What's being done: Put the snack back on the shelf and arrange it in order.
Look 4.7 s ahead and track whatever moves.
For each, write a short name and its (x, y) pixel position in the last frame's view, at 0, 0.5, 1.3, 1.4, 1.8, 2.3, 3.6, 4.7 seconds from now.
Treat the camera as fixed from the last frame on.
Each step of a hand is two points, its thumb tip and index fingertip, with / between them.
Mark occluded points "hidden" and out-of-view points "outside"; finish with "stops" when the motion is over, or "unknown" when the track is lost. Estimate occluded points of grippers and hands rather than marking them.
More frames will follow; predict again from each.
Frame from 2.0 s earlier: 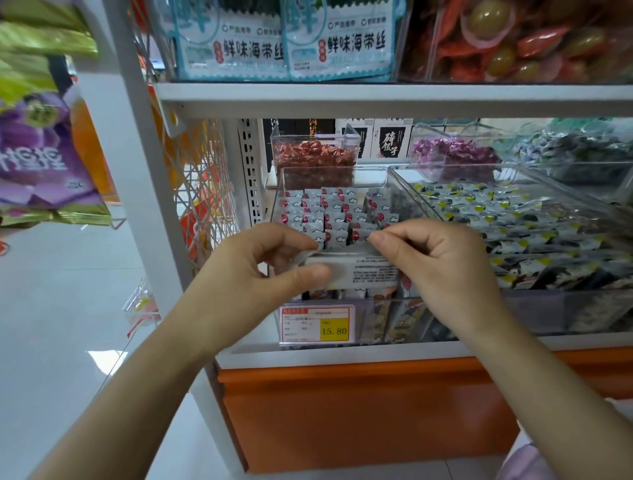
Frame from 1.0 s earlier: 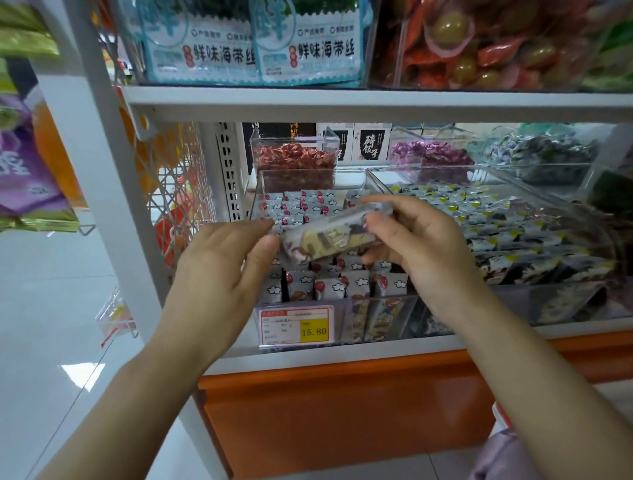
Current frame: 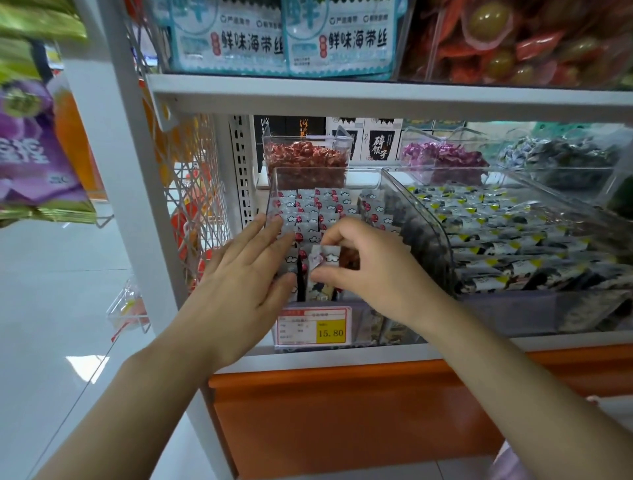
white and yellow cartoon snack packet: hidden hidden (344, 220) (343, 221) (330, 221) (333, 234) (339, 252) (327, 239)
left hand: (294, 268)/(297, 218) (288, 267)/(294, 220) (298, 251)/(290, 238) (300, 246)/(295, 247) (273, 220)/(283, 234) (289, 227)/(284, 237) (315, 247)/(313, 237) (304, 281)/(305, 282)
right hand: (303, 270)/(318, 247) (324, 235)/(305, 240) (388, 183)/(384, 192) (392, 192)/(385, 199) (378, 224)/(374, 220) (384, 216)/(379, 223) (363, 220)/(353, 223) (315, 231)/(324, 189)

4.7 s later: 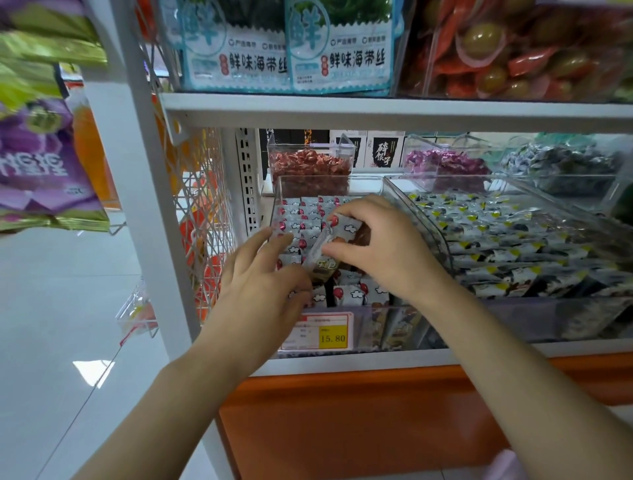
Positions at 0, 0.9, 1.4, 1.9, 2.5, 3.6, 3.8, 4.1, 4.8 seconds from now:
white and yellow cartoon snack packet: hidden hidden (315, 252) (350, 224) (341, 233) (341, 244) (337, 257) (351, 263) (337, 274)
left hand: (307, 288)/(308, 289) (311, 270)/(316, 250) (307, 271)/(309, 268) (305, 250)/(297, 239) (284, 225)/(293, 238) (312, 251)/(311, 221) (309, 254)/(309, 222) (327, 274)/(325, 236) (317, 258)/(308, 262)
right hand: (318, 239)/(326, 199) (325, 241)/(308, 254) (304, 229)/(309, 233) (394, 188)/(389, 199) (388, 231)/(382, 228) (383, 243)/(382, 231) (365, 248)/(357, 229) (373, 240)/(370, 246) (357, 247)/(354, 254)

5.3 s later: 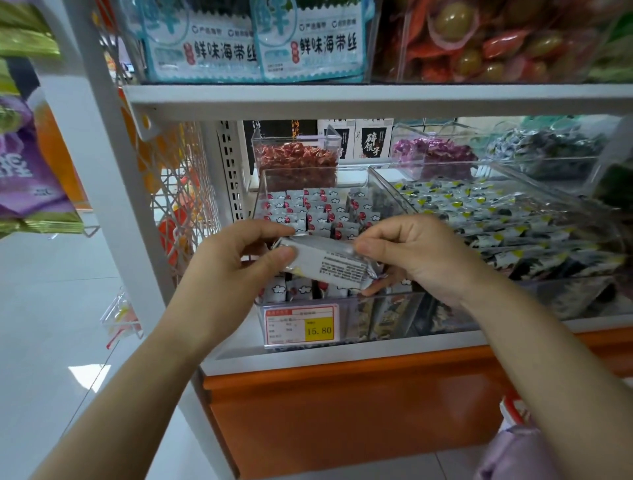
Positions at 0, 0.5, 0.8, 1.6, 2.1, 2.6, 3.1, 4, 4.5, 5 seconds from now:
white and yellow cartoon snack packet: (328, 261) (342, 209) (334, 223) hidden hidden hidden hidden hidden hidden hidden
white and yellow cartoon snack packet: hidden hidden hidden hidden (319, 210) (316, 231) (323, 229) (334, 238) (337, 243) (343, 257)
left hand: (290, 246)/(298, 230) (295, 229)/(284, 198) (301, 268)/(297, 257) (291, 267)/(272, 217) (279, 248)/(270, 207) (264, 234)/(277, 235) (270, 248)/(280, 223) (295, 262)/(312, 246) (310, 272)/(305, 234) (325, 275)/(325, 235)
right hand: (354, 246)/(347, 252) (368, 203)/(370, 192) (337, 201)/(347, 194) (293, 217)/(286, 219) (342, 176)/(346, 183) (374, 233)/(364, 225) (379, 237)/(374, 227) (382, 228)/(397, 193) (377, 236)/(375, 214) (365, 237)/(358, 234)

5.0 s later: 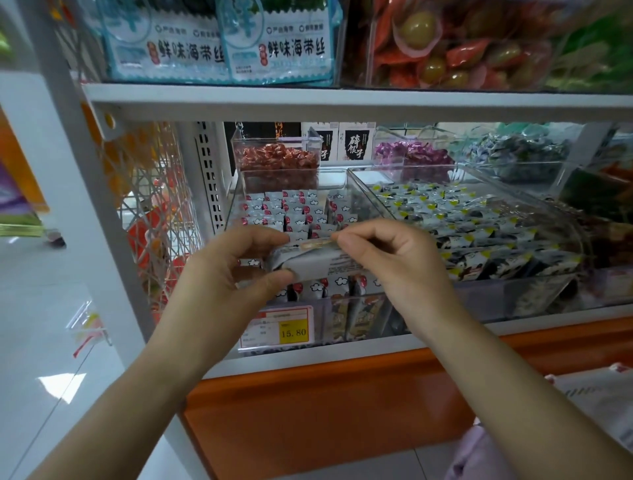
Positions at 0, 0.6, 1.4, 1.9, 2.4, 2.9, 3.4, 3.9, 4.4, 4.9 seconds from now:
white and yellow cartoon snack packet: (315, 258) (317, 268) (325, 269) (330, 214) (280, 219) hidden hidden hidden hidden hidden
white and yellow cartoon snack packet: hidden hidden hidden hidden hidden hidden (283, 206) (316, 234) (300, 230) (311, 239)
left hand: (295, 277)/(295, 237) (276, 250)/(290, 260) (285, 252)/(296, 240) (260, 221)/(257, 212) (273, 257)/(258, 223) (264, 253)/(242, 206) (256, 243)/(241, 203) (267, 238)/(279, 235) (240, 230)/(257, 252) (266, 237)/(275, 239)
right hand: (337, 238)/(330, 236) (338, 241)/(334, 256) (346, 253)/(337, 264) (345, 209)/(358, 192) (264, 213)/(276, 199) (281, 196)/(271, 201) (286, 175)/(288, 178) (362, 210)/(356, 216) (357, 229)/(348, 228) (345, 233)/(342, 219)

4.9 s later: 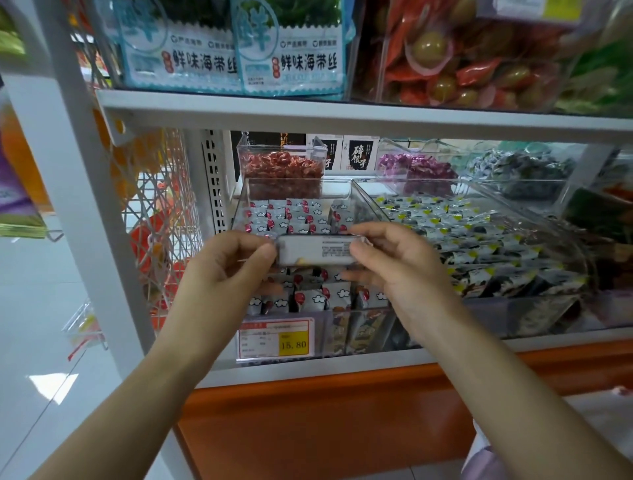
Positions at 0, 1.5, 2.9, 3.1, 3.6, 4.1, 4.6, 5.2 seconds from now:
white and yellow cartoon snack packet: (315, 250) (304, 250) (291, 213) hidden hidden hidden hidden hidden
white and yellow cartoon snack packet: hidden hidden hidden hidden (279, 231) (297, 193) (324, 239) (326, 237)
left hand: (271, 248)/(280, 249) (273, 251)/(276, 237) (279, 263)/(273, 251) (279, 263)/(274, 250) (272, 263)/(271, 243) (256, 246)/(262, 228) (273, 243)/(278, 241) (275, 252)/(281, 232)
right hand: (349, 246)/(347, 231) (327, 267)/(324, 221) (284, 197)/(276, 199) (273, 229)/(277, 229) (272, 227)/(277, 233) (324, 172)/(326, 177) (372, 235)/(368, 226) (378, 244)/(374, 242)

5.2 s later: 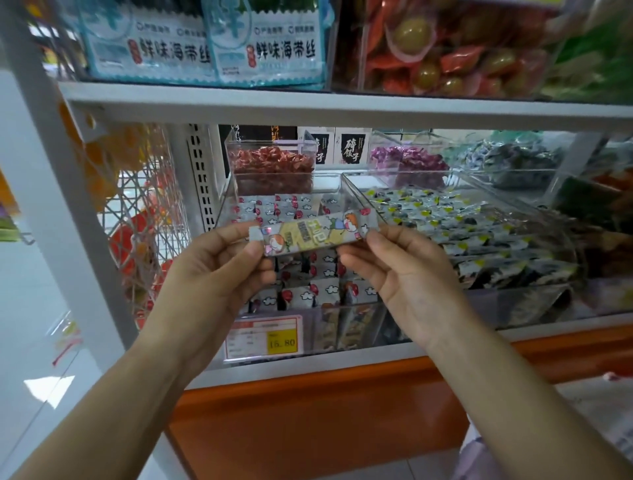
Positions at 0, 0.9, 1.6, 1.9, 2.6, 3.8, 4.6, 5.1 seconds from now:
white and yellow cartoon snack packet: (312, 233) (306, 235) (310, 257) (313, 277) (307, 282) (295, 198) hidden hidden
white and yellow cartoon snack packet: hidden hidden hidden hidden hidden hidden (270, 209) (271, 192)
left hand: (258, 249)/(266, 228) (260, 253)/(270, 234) (287, 266)/(287, 226) (292, 265)/(289, 261) (290, 274)/(295, 257) (308, 245)/(276, 229) (283, 253)/(258, 231) (279, 246)/(263, 234)
right hand: (366, 238)/(361, 236) (359, 236)/(360, 236) (338, 243)/(330, 233) (334, 242)/(329, 261) (329, 256)/(321, 269) (295, 178)/(306, 176) (263, 206)/(262, 205) (284, 168)/(288, 169)

